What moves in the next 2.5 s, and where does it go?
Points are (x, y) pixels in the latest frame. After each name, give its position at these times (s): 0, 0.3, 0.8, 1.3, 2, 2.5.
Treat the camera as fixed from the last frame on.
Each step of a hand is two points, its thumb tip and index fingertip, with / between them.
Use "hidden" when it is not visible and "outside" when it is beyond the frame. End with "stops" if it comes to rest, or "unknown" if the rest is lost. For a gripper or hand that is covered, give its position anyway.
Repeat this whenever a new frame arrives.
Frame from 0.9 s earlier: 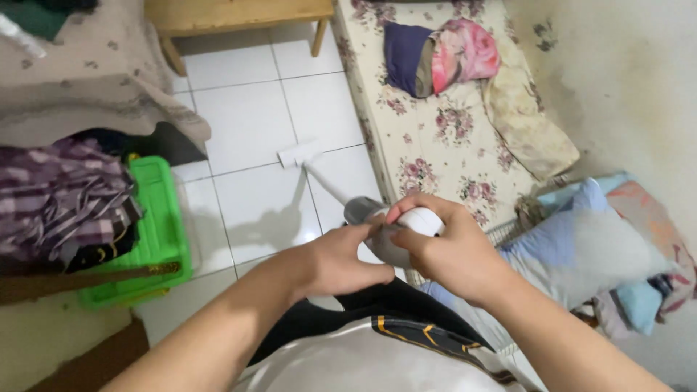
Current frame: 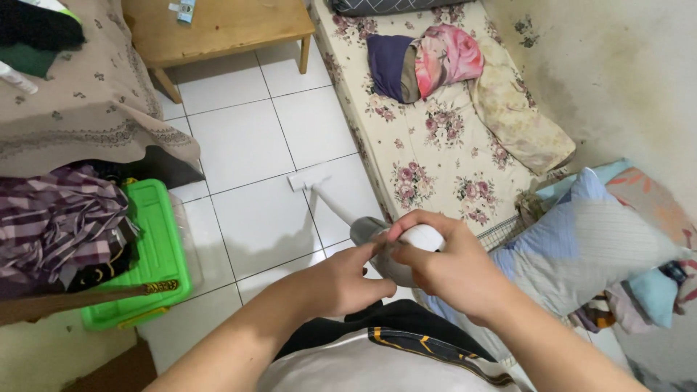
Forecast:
white and grey stick vacuum cleaner: (370, 232) (385, 235) (415, 232) (438, 234) (484, 255) (514, 263)
left hand: (390, 291)/(388, 247) (399, 287)/(391, 247) (437, 290)/(407, 237) (458, 293)/(440, 246) (500, 311)/(480, 258) (531, 321)/(508, 265)
right hand: (394, 253)/(391, 245) (414, 255)/(401, 227) (448, 247)/(443, 224) (470, 258)/(463, 241) (515, 272)/(508, 258) (545, 282)/(538, 270)

